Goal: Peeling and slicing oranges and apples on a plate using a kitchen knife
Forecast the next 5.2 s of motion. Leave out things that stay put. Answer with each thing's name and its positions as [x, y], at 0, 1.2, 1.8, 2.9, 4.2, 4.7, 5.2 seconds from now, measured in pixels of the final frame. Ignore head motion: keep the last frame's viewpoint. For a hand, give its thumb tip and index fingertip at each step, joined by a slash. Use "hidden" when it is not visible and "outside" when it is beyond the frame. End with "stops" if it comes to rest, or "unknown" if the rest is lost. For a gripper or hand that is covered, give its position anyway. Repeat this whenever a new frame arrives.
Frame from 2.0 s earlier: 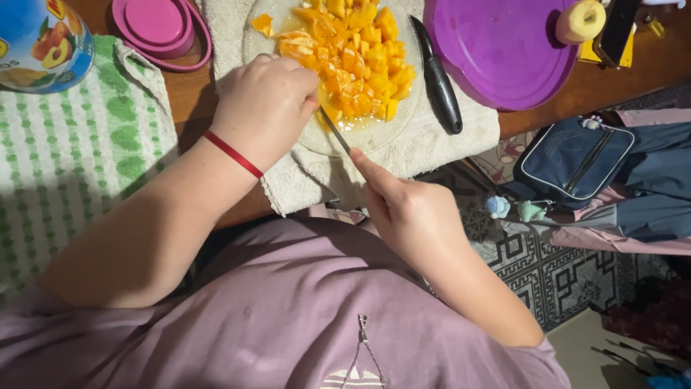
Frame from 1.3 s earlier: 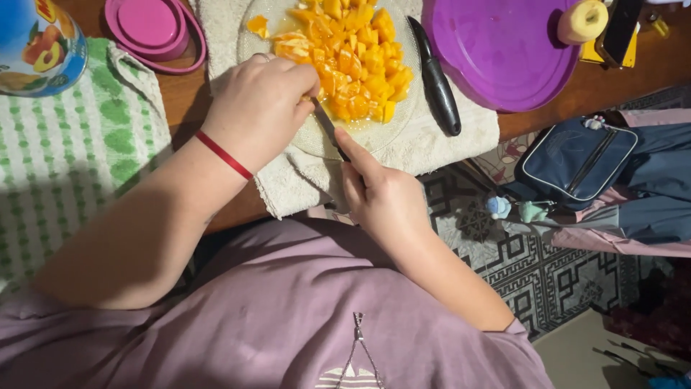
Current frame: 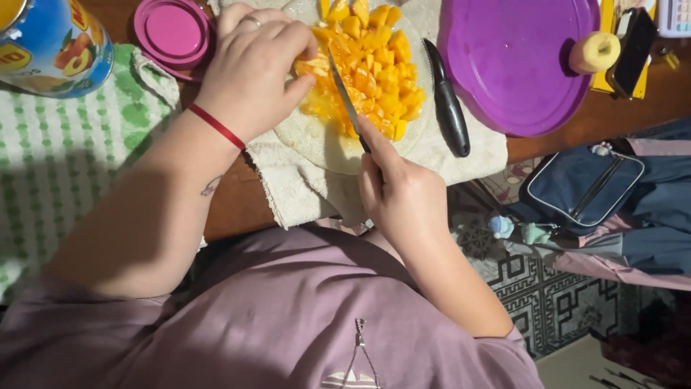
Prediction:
kitchen knife: [352, 113] [331, 108] [334, 124] [497, 150] outside outside outside
clear glass plate: [348, 84] [348, 84] [348, 84] [351, 84] outside hidden hidden
pile of chopped orange fruit: [362, 73] [362, 73] [362, 73] [372, 71] outside outside outside
left hand: [312, 79]/[306, 59] [317, 83]/[306, 69] [315, 75]/[306, 68] [298, 115]/[290, 85] outside unknown
right hand: [370, 164]/[362, 121] [345, 139]/[333, 97] [353, 165]/[343, 127] [505, 191]/[510, 161] outside outside outside

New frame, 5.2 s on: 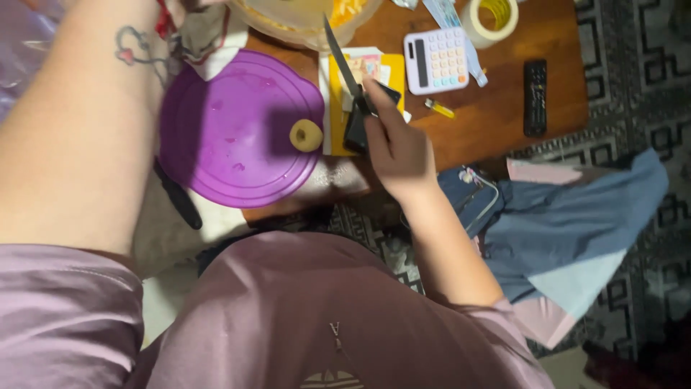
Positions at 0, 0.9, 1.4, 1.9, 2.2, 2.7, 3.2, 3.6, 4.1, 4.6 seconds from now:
kitchen knife: [350, 78] outside outside [424, 45] [375, 51] [366, 86] [389, 163] [352, 179] [300, 220] [126, 245]
clear glass plate: hidden outside [123, 90] [107, 195] [100, 192] stops
peeled apple: [306, 135] [306, 135] [306, 135] [306, 135] [306, 135] [306, 135] [309, 131] [307, 142] [201, 170] [113, 203]
right hand: [374, 123]/[365, 82] outside outside [431, 63]/[434, 40] [394, 87]/[394, 64] [384, 123]/[383, 98] [389, 196]/[397, 177] [343, 210]/[360, 193] [290, 250]/[306, 234] [140, 273]/[140, 257]

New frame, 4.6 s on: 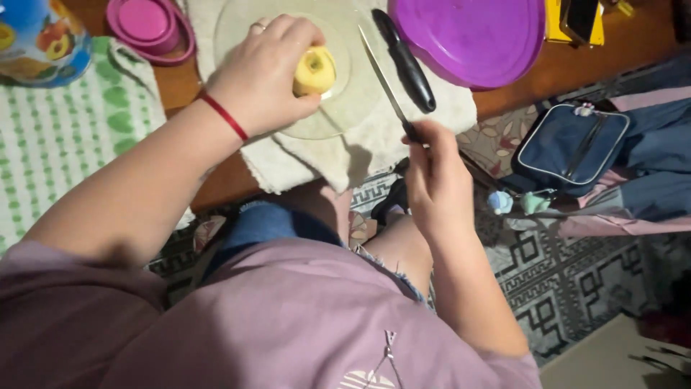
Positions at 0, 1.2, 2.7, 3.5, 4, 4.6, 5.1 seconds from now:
kitchen knife: [395, 104] [303, 81] [321, 115] [290, 63] [282, 58] [279, 46] [284, 54]
peeled apple: [313, 71] [286, 72] hidden [264, 44] [257, 40] stops
left hand: [312, 95]/[315, 48] [304, 93]/[277, 38] unknown
right hand: [417, 149]/[415, 125] [310, 101]/[331, 125] [327, 137]/[349, 162] [302, 106]/[323, 119] [291, 90]/[310, 108] [283, 67]/[308, 88] [288, 77]/[309, 95]

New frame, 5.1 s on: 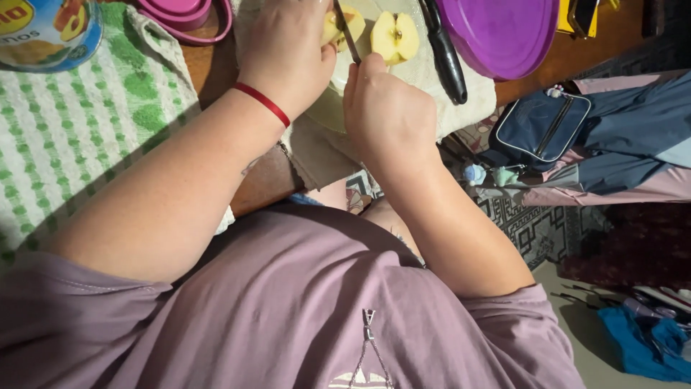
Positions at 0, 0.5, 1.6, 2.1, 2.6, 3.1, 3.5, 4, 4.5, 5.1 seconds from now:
kitchen knife: [351, 45] [345, 43] [391, 38] [376, 23] [374, 30] [368, 44] [368, 49] [366, 22] [374, 16] [368, 26]
peeled apple: [333, 28] [330, 29] [352, 12] [358, 41] [361, 47] [357, 48] [355, 55] [357, 33] [361, 27] [360, 40]
left hand: [314, 37]/[325, 14] [319, 36]/[320, 12] [347, 35]/outside [348, 51]/[365, 20] [350, 52]/[376, 21] [345, 61]/[373, 30] [345, 65]/[376, 35] [357, 49]/[363, 12] [350, 43]/[357, 0] [356, 60]/[359, 15]
right hand: [354, 69]/[372, 88] [372, 81]/[375, 76] [406, 71]/[392, 31] [367, 58]/[407, 56] [365, 67]/[408, 54] [366, 71]/[398, 61] [362, 79]/[395, 63] [359, 57]/[396, 60] [372, 48]/[389, 59] [341, 81]/[398, 62]

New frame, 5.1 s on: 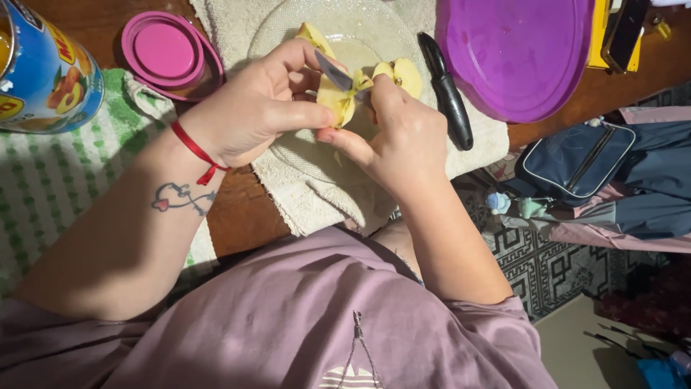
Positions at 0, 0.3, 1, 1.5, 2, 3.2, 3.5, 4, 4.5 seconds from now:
kitchen knife: [348, 83] [349, 83] [361, 78] [350, 91] [343, 88] [363, 136] [391, 142] [401, 124] [408, 89]
peeled apple: [336, 99] [339, 96] [343, 103] [344, 104] [343, 97] [299, 65] [300, 62] [311, 62] hidden
peeled apple quarter: [313, 38] [313, 38] [313, 38] [313, 38] [313, 38] [313, 38] [313, 38] [339, 60] [376, 83]
left hand: [331, 119]/[335, 75] [329, 117]/[329, 75] [327, 108]/[344, 74] [330, 104]/[361, 68] [329, 95]/[360, 59] [283, 73]/[318, 45] [304, 68]/[313, 50] [330, 65]/[337, 32] [357, 108]/[375, 64]
right hand: [317, 138]/[380, 116] [325, 134]/[377, 126] [332, 150]/[379, 119] [332, 145]/[372, 132] [331, 132]/[347, 136] [359, 148]/[400, 163] [374, 160]/[418, 167] [384, 142]/[417, 158] [365, 129]/[415, 123]

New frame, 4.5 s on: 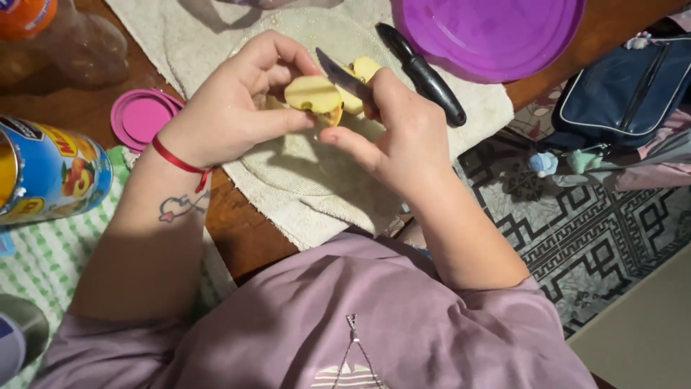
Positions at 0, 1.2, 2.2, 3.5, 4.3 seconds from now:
kitchen knife: [356, 88] [357, 69] [333, 82] [331, 83] [326, 102]
peeled apple quarter: [313, 95] [327, 94] [329, 92] [323, 101] [321, 100]
left hand: [311, 121]/[314, 76] [305, 104]/[308, 72] [318, 114]/[337, 54] [306, 98]/[335, 62] [306, 105]/[337, 58]
right hand: [322, 139]/[378, 117] [359, 96]/[368, 112] [325, 126]/[334, 117] [310, 138]/[364, 122] [312, 141]/[337, 139]

